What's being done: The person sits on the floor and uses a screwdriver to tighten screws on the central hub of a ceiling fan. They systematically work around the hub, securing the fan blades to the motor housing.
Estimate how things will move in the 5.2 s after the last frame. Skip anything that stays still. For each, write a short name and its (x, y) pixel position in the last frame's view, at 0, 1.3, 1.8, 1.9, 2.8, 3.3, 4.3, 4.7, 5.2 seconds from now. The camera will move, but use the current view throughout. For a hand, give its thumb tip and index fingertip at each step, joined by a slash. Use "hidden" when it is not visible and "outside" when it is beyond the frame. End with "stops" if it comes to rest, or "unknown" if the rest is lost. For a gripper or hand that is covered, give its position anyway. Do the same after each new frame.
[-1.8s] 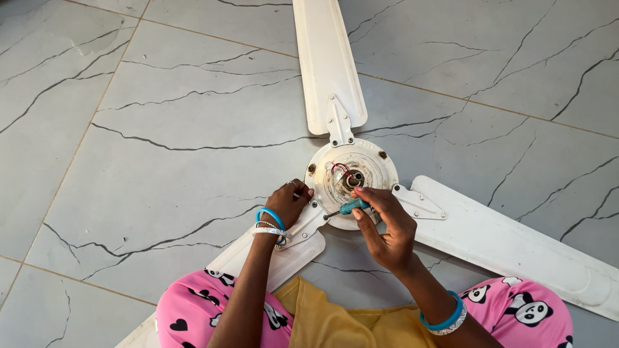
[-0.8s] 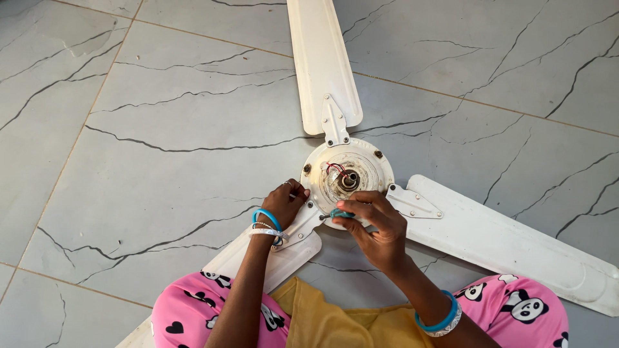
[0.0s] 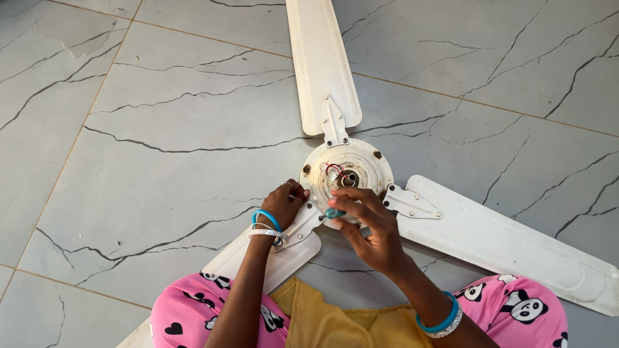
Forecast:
teal-handled screwdriver: (333, 214) (371, 211) (375, 214) (374, 217) (437, 181) (424, 186) (412, 191) (413, 190) (433, 178)
left hand: (308, 192)/(300, 197) (316, 196)/(297, 192) (316, 196)/(296, 192) (315, 197)/(296, 193) (340, 225)/(294, 184) (334, 228)/(298, 182) (331, 223)/(300, 182) stops
right hand: (335, 223)/(333, 205) (370, 211)/(375, 188) (366, 223)/(371, 199) (364, 224)/(368, 201) (444, 179)/(457, 162) (424, 182)/(435, 165) (413, 189)/(416, 172) (415, 185)/(416, 170) (442, 176)/(448, 161)

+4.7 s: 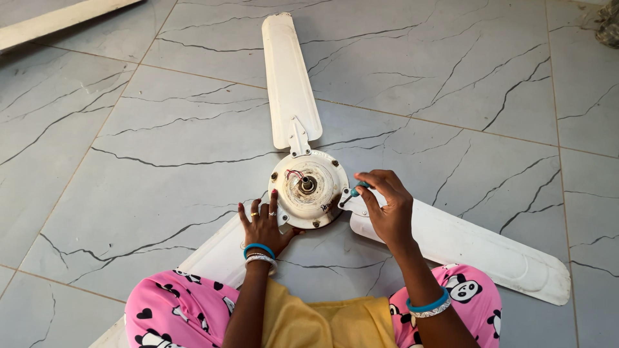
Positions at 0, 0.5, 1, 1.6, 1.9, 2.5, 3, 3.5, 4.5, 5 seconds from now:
teal-handled screwdriver: (356, 191) (369, 179) (370, 180) (367, 179) (365, 179) (366, 179) (369, 184) (369, 187) (372, 185) (365, 191)
right hand: (357, 187)/(357, 173) (378, 178)/(381, 164) (377, 178)/(380, 163) (375, 179)/(375, 165) (372, 180)/(374, 164) (375, 179)/(374, 162) (367, 180)/(374, 166) (360, 185)/(368, 171) (370, 179)/(379, 167) (360, 185)/(368, 172)

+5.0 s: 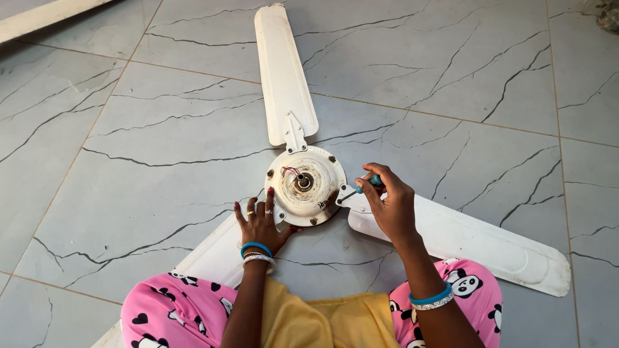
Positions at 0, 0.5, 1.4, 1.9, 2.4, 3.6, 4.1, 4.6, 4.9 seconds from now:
teal-handled screwdriver: (362, 188) (359, 189) (360, 190) (360, 192) (353, 194) (323, 208) stops
right hand: (357, 181)/(365, 167) (350, 190)/(364, 180) (357, 191)/(363, 174) (356, 193)/(357, 177) (349, 189)/(358, 184) (327, 214)/(315, 191) (325, 213)/(310, 200) (316, 211)/(330, 204) (320, 215)/(318, 195)

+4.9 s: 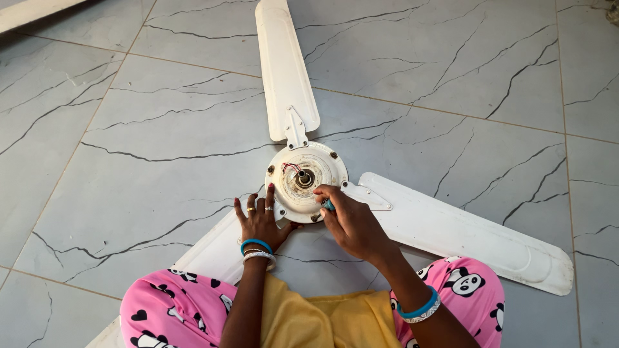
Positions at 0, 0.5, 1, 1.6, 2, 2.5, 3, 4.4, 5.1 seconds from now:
teal-handled screwdriver: (326, 206) (312, 194) (296, 197) (296, 196) (292, 195) (291, 195) (283, 202) (297, 196) (287, 201)
right hand: (321, 212)/(319, 192) (317, 196)/(321, 180) (301, 199)/(304, 183) (298, 199)/(301, 184) (299, 198)/(298, 183) (298, 198)/(298, 184) (282, 211)/(280, 193) (295, 199)/(300, 182) (287, 209)/(280, 190)

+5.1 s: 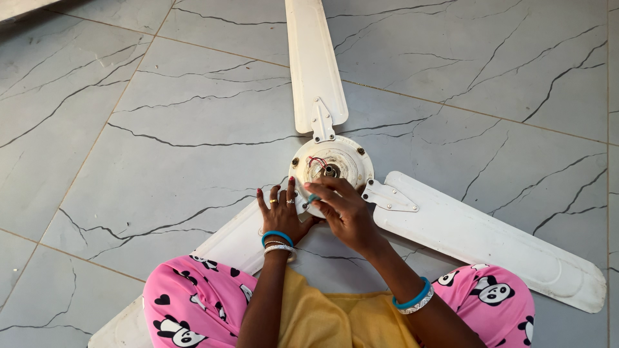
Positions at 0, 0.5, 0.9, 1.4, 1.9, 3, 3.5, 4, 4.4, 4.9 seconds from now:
teal-handled screwdriver: (313, 198) (315, 195) (316, 196) (317, 195) (406, 145) (386, 133) (381, 129) stops
left hand: (315, 218)/(289, 178) (318, 217)/(288, 178) (317, 218)/(287, 179) (316, 218)/(287, 177) (320, 218)/(288, 178) (310, 215)/(289, 177) (300, 219)/(287, 179) stops
right hand: (312, 206)/(307, 187) (319, 200)/(316, 182) (322, 199)/(314, 183) (322, 198)/(318, 182) (422, 146)/(437, 132) (391, 130)/(399, 113) (380, 127)/(390, 108) (373, 122)/(383, 103) (385, 121)/(388, 100) (376, 128)/(379, 107)

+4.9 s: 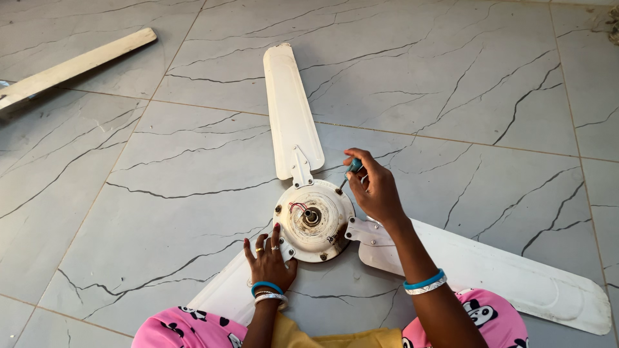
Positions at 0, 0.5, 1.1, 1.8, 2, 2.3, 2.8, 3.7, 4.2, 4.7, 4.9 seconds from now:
teal-handled screwdriver: (351, 171) (354, 174) (358, 177) (334, 176) (333, 177) (329, 176) (330, 180) (329, 179) (326, 176) (320, 182) (316, 184)
right hand: (347, 173)/(347, 154) (347, 173)/(350, 152) (354, 170)/(359, 158) (335, 176)/(336, 171) (334, 177)/(335, 173) (331, 179)/(333, 164) (325, 183)/(331, 171) (328, 182)/(334, 169) (332, 179)/(330, 166) (324, 185)/(329, 171) (321, 188)/(326, 176)

